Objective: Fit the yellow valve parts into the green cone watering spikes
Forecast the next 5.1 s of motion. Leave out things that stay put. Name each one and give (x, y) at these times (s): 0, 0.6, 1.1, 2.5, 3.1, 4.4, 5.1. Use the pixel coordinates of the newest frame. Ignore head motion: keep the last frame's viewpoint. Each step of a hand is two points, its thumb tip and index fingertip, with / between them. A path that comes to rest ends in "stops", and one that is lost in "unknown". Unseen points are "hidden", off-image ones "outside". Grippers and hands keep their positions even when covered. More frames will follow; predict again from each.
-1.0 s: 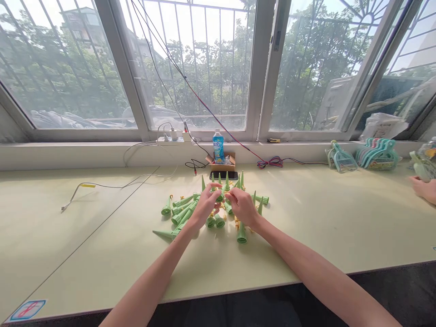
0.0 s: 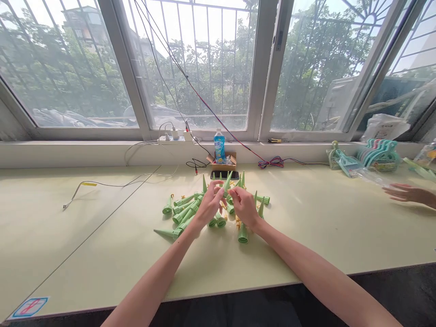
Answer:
green cone watering spike: (226, 184) (228, 184) (226, 187) (227, 190) (219, 195) (227, 184) (223, 194)
left hand: (226, 188)/(226, 184) (230, 194)/(227, 183) (221, 184)/(222, 190) (222, 183)/(223, 186) (222, 187)/(225, 191) stops

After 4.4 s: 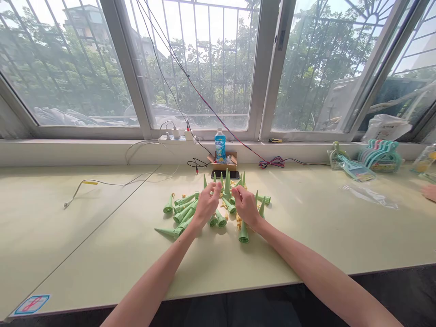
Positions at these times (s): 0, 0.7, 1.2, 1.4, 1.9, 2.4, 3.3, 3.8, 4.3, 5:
green cone watering spike: (228, 183) (223, 194) (226, 191) (228, 185) (228, 191) (221, 189) (223, 193) (228, 189) (228, 184) (224, 191)
left hand: (222, 183)/(223, 190) (226, 187)/(225, 192) (231, 192)/(226, 189) (232, 194)/(226, 187) (225, 183)/(225, 188) (219, 181)/(224, 198) (224, 187)/(227, 190) (232, 192)/(230, 186) (234, 193)/(228, 180) (223, 184)/(223, 193)

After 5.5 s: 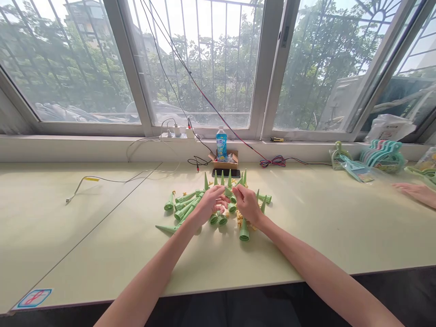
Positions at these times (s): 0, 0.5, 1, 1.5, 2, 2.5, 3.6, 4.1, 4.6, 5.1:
green cone watering spike: (228, 192) (229, 189) (228, 191) (228, 196) (228, 198) (228, 198) (224, 193) (223, 205) hidden hidden
left hand: (229, 187)/(227, 192) (236, 198)/(230, 187) (233, 193)/(231, 186) (233, 193)/(233, 187) (235, 194)/(235, 187) (234, 194)/(234, 187) (230, 193)/(230, 185) (223, 197)/(222, 190) (221, 200)/(220, 195) (219, 195)/(221, 195)
right hand: (234, 188)/(240, 199) (236, 186)/(242, 199) (233, 186)/(239, 200) (230, 190)/(237, 204) (230, 190)/(234, 205) (229, 190)/(236, 205) (234, 186)/(238, 202) (231, 190)/(238, 201) (229, 193)/(235, 203) (227, 203)/(228, 207)

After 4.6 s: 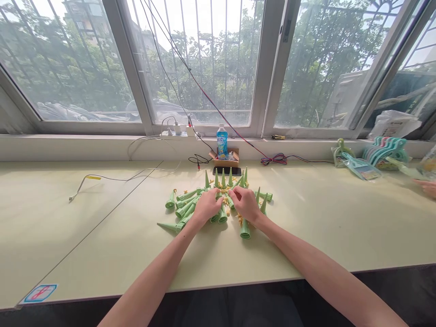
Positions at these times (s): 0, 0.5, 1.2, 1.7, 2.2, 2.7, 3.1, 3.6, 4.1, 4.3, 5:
yellow valve part: hidden hidden hidden (226, 206) (226, 205) (226, 191) stops
left hand: (222, 198)/(221, 193) (220, 193)/(222, 193) (221, 193)/(223, 194) (222, 194)/(223, 196) (224, 190)/(224, 197) (228, 188)/(224, 200) (227, 188)/(227, 196) (223, 189)/(224, 194) (223, 196)/(223, 193) (222, 197)/(223, 194) (224, 191)/(224, 190)
right hand: (230, 191)/(236, 201) (228, 201)/(229, 205) (228, 210)/(229, 211) (229, 212)/(233, 215) (227, 208)/(230, 212) (228, 195)/(227, 198) (228, 194)/(226, 196) (231, 190)/(230, 193) (231, 192)/(230, 195) (231, 192)/(230, 196) (232, 190)/(231, 192)

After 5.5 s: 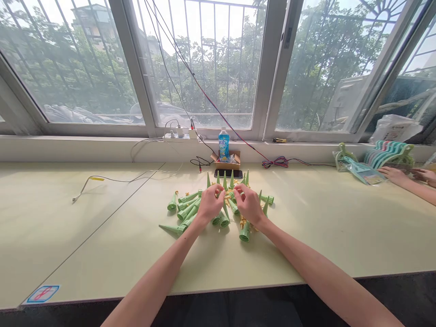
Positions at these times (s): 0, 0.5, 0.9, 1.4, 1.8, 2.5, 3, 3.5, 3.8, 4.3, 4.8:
green cone watering spike: (225, 206) (224, 206) (225, 206) (224, 198) stops
left hand: (224, 191)/(226, 193) (224, 190)/(225, 192) (225, 190)/(226, 193) (231, 198)/(230, 191) stops
right hand: (235, 191)/(234, 193) (235, 193)/(234, 198) (232, 194)/(232, 199) (233, 194)/(231, 198) (232, 194)/(231, 200) (232, 192)/(240, 203) (230, 196)/(231, 197) (231, 195)/(236, 203) (232, 193)/(240, 204) (229, 196)/(231, 197) (231, 193)/(238, 204)

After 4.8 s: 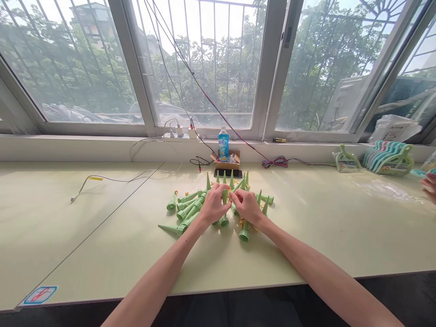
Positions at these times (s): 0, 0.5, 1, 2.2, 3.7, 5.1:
right hand: (231, 193)/(238, 204) (229, 195)/(232, 197) (231, 193)/(238, 204) (232, 193)/(239, 204) (229, 196)/(231, 198) (231, 196)/(234, 201)

